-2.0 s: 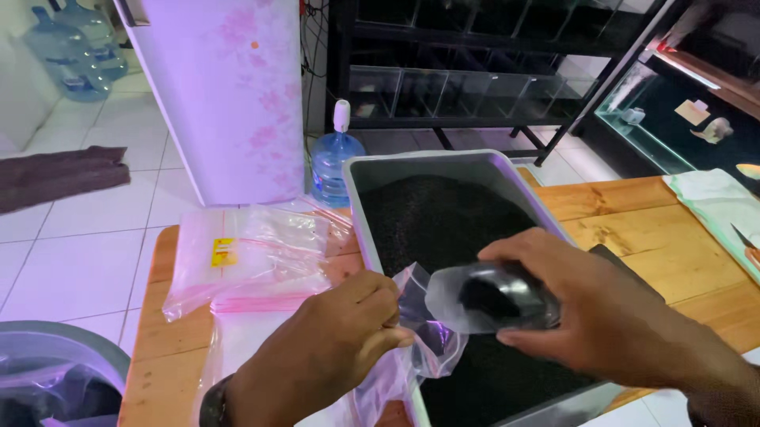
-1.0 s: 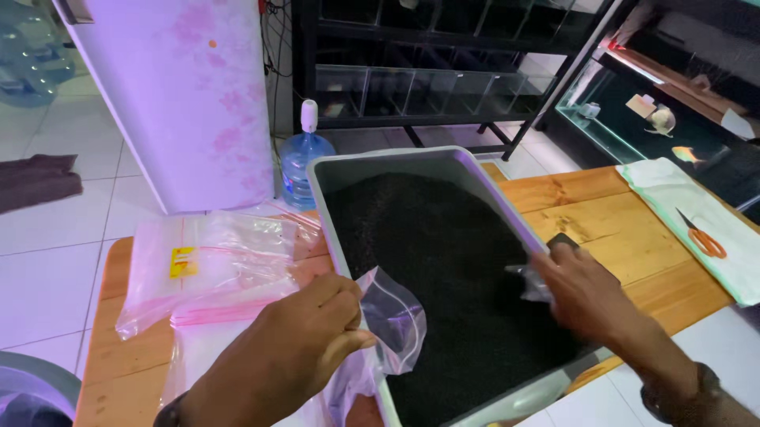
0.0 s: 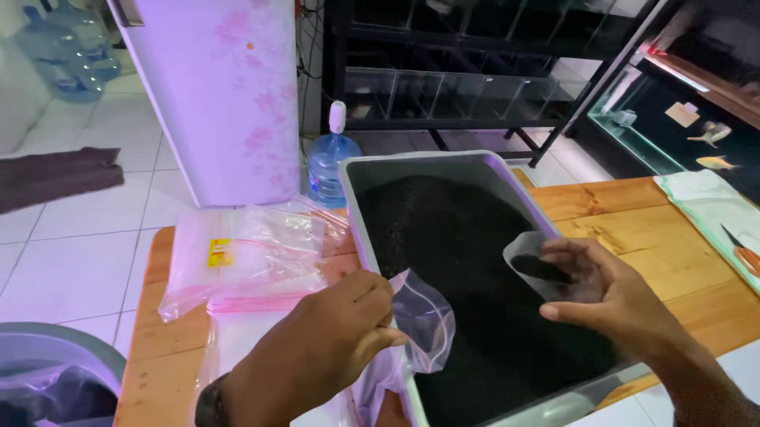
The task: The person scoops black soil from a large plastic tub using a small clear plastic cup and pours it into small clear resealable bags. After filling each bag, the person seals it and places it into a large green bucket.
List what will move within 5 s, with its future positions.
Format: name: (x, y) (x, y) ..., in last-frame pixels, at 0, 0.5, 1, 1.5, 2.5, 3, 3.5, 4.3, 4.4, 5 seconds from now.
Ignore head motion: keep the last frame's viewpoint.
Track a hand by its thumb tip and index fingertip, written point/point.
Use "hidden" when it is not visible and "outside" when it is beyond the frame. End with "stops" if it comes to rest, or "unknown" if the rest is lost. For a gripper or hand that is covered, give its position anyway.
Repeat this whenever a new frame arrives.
clear plastic scoop cup: (552, 268) (453, 310) (475, 300) (531, 315) (567, 278) (442, 314) (477, 299) (511, 286) (528, 280) (521, 283)
clear resealable bag with soil: (401, 346) (397, 355) (398, 352) (401, 349) (397, 354) stops
right hand: (546, 313)/(546, 250) (487, 349)/(442, 278) (488, 343)/(469, 264) (554, 345)/(526, 299) (557, 325)/(562, 255) (488, 351)/(433, 284) (489, 346)/(465, 266) (513, 322)/(508, 271) (523, 320)/(524, 266) (518, 331)/(517, 251)

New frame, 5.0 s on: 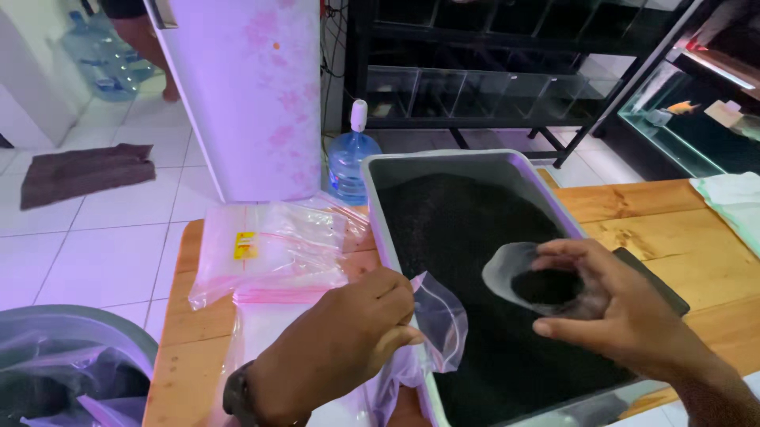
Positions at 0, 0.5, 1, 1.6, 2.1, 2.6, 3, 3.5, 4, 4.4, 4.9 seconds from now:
clear plastic scoop cup: (544, 282) (466, 301) (596, 297) (555, 302) (559, 292) (460, 310) (567, 264) (526, 271) (570, 256) (505, 297) (489, 302)
right hand: (540, 331)/(541, 250) (510, 325)/(439, 290) (611, 338)/(599, 270) (551, 342)/(546, 284) (557, 342)/(558, 265) (500, 338)/(435, 296) (579, 300)/(578, 242) (532, 296)/(522, 258) (561, 293)/(569, 244) (515, 347)/(500, 265) (507, 349)/(486, 270)

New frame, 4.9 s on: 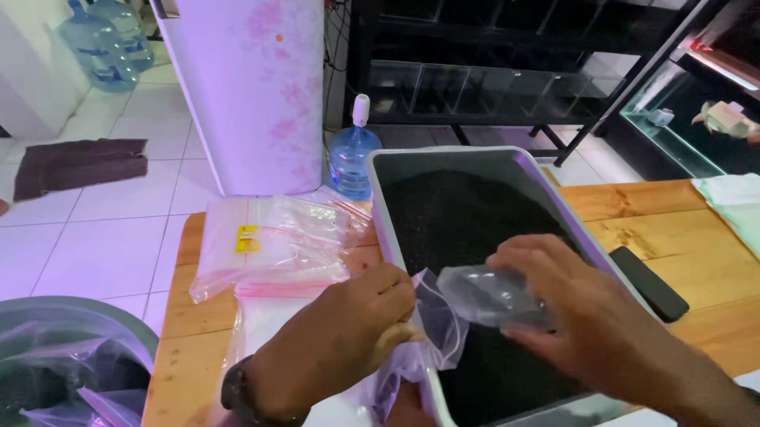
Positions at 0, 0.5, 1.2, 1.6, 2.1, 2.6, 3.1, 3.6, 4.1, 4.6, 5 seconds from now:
clear plastic scoop cup: (494, 298) (524, 291) (555, 272) (498, 299) (494, 304) (547, 303) (533, 305) (556, 297) (531, 286) (465, 297) (548, 272)
right hand: (511, 344)/(492, 265) (520, 327)/(519, 274) (550, 312)/(550, 258) (506, 353)/(487, 268) (513, 356)/(478, 271) (549, 333)/(541, 285) (534, 341)/(524, 289) (549, 335)/(546, 281) (533, 332)/(526, 258) (498, 318)/(445, 278) (572, 301)/(556, 255)

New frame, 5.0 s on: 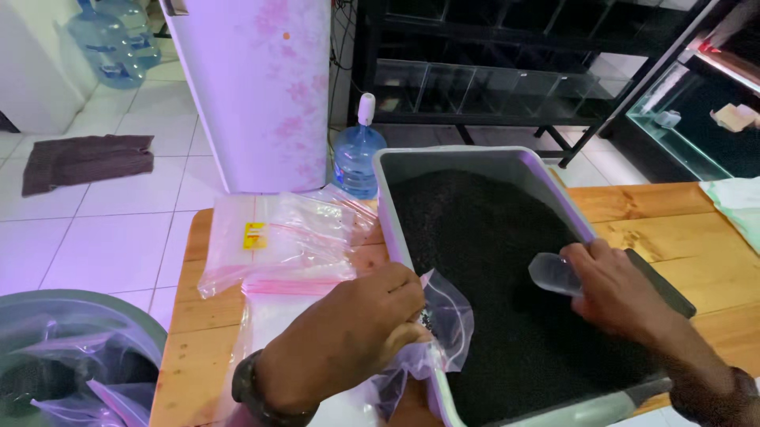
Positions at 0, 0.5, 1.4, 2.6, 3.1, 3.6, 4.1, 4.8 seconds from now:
clear plastic scoop cup: (556, 274) (529, 273) (475, 304) (501, 253) (551, 249) (483, 302) (514, 291) (535, 292)
left hand: (430, 339)/(414, 321) (430, 335)/(412, 325) (429, 337)/(411, 320) (425, 335)/(406, 324) (428, 333)/(410, 323) (430, 337)/(411, 321) (421, 330)/(406, 322) (431, 318)/(400, 295)
right hand: (579, 303)/(563, 257) (540, 300)/(531, 266) (508, 343)/(465, 272) (509, 287)/(505, 241) (543, 291)/(542, 241) (503, 347)/(466, 267) (521, 340)/(514, 250) (417, 376)/(433, 351)

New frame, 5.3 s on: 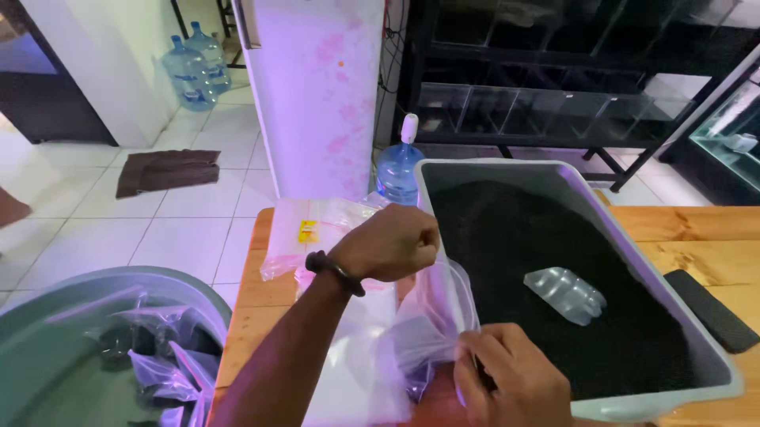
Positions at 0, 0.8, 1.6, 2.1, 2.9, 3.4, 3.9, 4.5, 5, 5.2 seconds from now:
clear resealable bag with soil: (427, 332) (326, 325) (337, 318) (335, 316) (325, 330) (323, 338) (317, 347) (313, 354) (311, 344) (310, 350)
left hand: (420, 251)/(423, 260) (269, 270)/(288, 252) (327, 377)/(317, 319) (326, 373)/(321, 308) (295, 311)/(293, 307) (301, 303)/(304, 304) (319, 314)/(314, 306) (323, 320)/(318, 310) (233, 303)/(216, 288) (295, 336)/(280, 287)
right hand: (464, 351)/(461, 337) (401, 283)/(394, 277) (329, 382)/(341, 340) (334, 370)/(345, 304) (392, 290)/(375, 298) (359, 304)/(374, 272) (346, 317)/(352, 307) (334, 322)/(334, 321) (346, 316)/(347, 313) (332, 320)/(338, 320)

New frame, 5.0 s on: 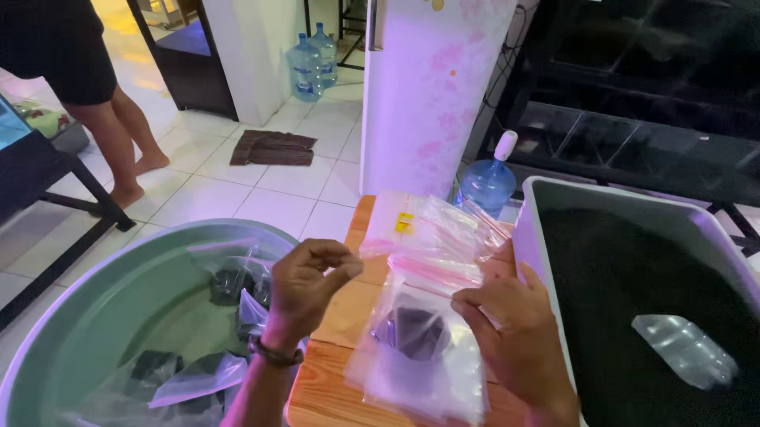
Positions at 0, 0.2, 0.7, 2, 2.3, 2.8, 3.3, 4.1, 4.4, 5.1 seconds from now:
clear resealable bag with soil: (418, 323) (418, 328) (419, 331) (427, 325) (431, 327) (424, 322) (384, 285) (179, 298) (168, 321) (186, 345)
left hand: (357, 269)/(347, 252) (406, 311)/(399, 265) (424, 299)/(420, 273) (429, 296)/(427, 290) (426, 294)/(424, 293) (404, 295)/(405, 296) (350, 259)/(350, 262) (138, 297)/(140, 296) (129, 317)/(128, 318) (142, 340)/(144, 342)
right hand: (455, 306)/(456, 304) (443, 305)/(448, 308) (441, 308)/(451, 303) (483, 309)/(488, 315) (508, 327)/(518, 305) (497, 313)/(490, 305) (450, 255)/(443, 254) (225, 262)/(224, 263) (191, 286)/(194, 289) (203, 319)/(204, 325)

